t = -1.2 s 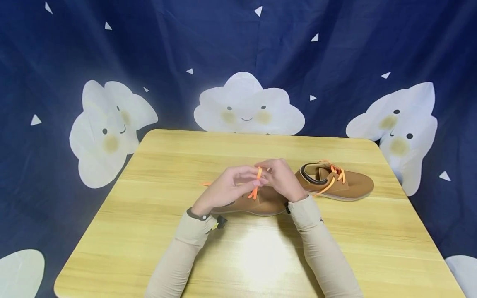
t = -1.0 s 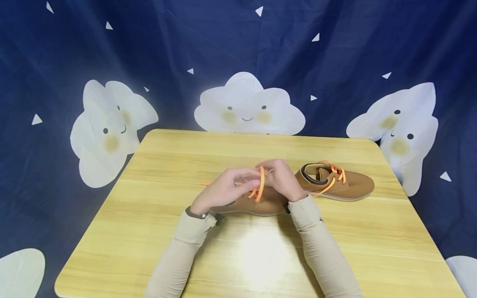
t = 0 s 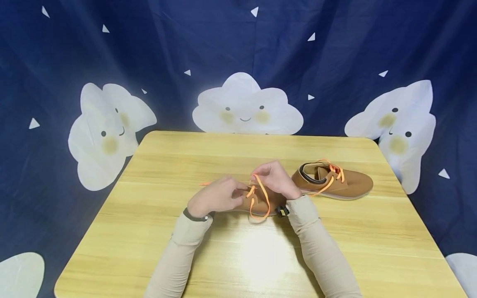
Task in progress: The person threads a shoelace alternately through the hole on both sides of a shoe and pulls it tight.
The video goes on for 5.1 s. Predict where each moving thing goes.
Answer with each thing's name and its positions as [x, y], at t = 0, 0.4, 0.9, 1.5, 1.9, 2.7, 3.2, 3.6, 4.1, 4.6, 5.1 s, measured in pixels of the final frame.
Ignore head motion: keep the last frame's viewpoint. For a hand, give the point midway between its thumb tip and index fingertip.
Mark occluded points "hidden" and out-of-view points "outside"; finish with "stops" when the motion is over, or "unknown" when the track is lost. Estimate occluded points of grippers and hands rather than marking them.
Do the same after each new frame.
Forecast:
orange shoelace: [262, 199] [262, 199] [260, 199] [260, 199] [260, 200] [255, 197] [246, 192] [243, 193] [243, 191] [241, 195] [235, 203]
left hand: [245, 197] [246, 198] [247, 204] [250, 200] [246, 197] [244, 194] [235, 203] [230, 204] [225, 202] [226, 216] [229, 219]
right hand: [250, 178] [250, 179] [248, 184] [265, 207] [265, 207] [264, 203] [264, 201] [264, 202] [265, 200] [248, 189] [233, 206]

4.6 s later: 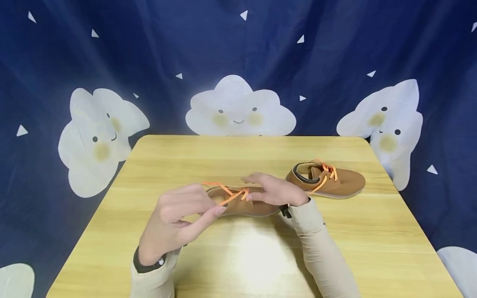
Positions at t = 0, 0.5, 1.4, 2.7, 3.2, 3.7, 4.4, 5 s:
orange shoelace: [233, 196] [228, 205] [228, 195] [236, 188] [251, 195] [249, 195] stops
left hand: [218, 218] [222, 221] [223, 197] [228, 197] [232, 200] stops
right hand: [242, 190] [227, 207] [232, 198] [238, 181] [244, 176] [241, 190] [241, 192] [239, 195]

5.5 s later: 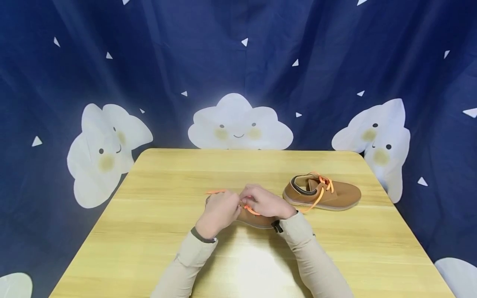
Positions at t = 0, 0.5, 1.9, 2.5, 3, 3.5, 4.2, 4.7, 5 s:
orange shoelace: [249, 209] [250, 204] [239, 213] [240, 214] [240, 213] [238, 212] stops
left hand: [233, 210] [232, 211] [197, 261] [228, 226] [242, 223] [240, 224] [231, 223] [231, 227] [229, 229]
right hand: [241, 202] [261, 219] [262, 219] [261, 216] [243, 198] [246, 203] [240, 203] [260, 213] [261, 213]

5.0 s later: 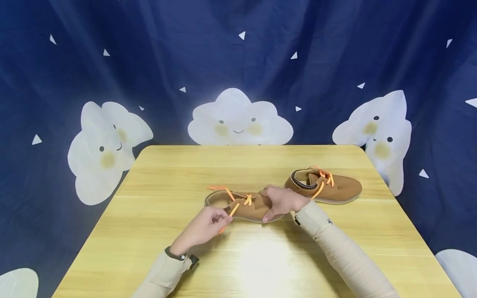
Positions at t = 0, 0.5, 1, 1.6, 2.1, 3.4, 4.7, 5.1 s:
orange shoelace: [236, 207] [235, 207] [235, 204] [234, 201] [233, 199] [236, 201] [244, 198] [242, 199]
left hand: [229, 224] [223, 221] [218, 186] [218, 180] [213, 186] [225, 182] [238, 193] [238, 192]
right hand: [261, 208] [260, 206] [260, 205] [259, 205] [259, 205] [226, 189] [246, 190] [247, 197]

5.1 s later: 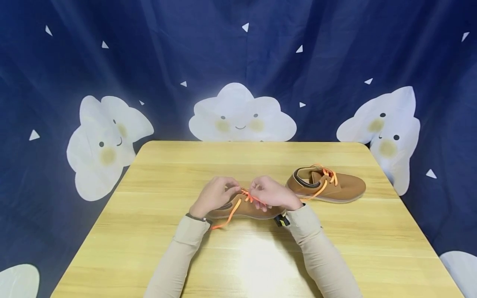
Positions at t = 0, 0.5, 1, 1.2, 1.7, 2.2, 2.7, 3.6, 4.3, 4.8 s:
left hand: [239, 190] [239, 190] [239, 190] [239, 190] [239, 190] [239, 191] [240, 188] [205, 159] [205, 173] [239, 189]
right hand: [249, 196] [246, 196] [246, 198] [244, 197] [244, 196] [247, 197] [255, 200] [259, 209] [257, 205] [257, 203]

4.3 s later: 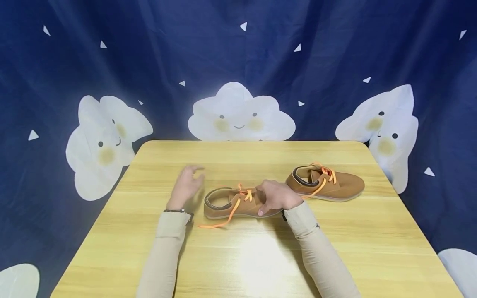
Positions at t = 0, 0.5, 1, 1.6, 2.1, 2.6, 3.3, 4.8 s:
left hand: [204, 172] [237, 188] [233, 184] [229, 184] [233, 189] [236, 193] [235, 195] [223, 208]
right hand: [256, 204] [256, 202] [258, 208] [244, 187] [236, 190] [232, 180] [227, 174] [262, 209]

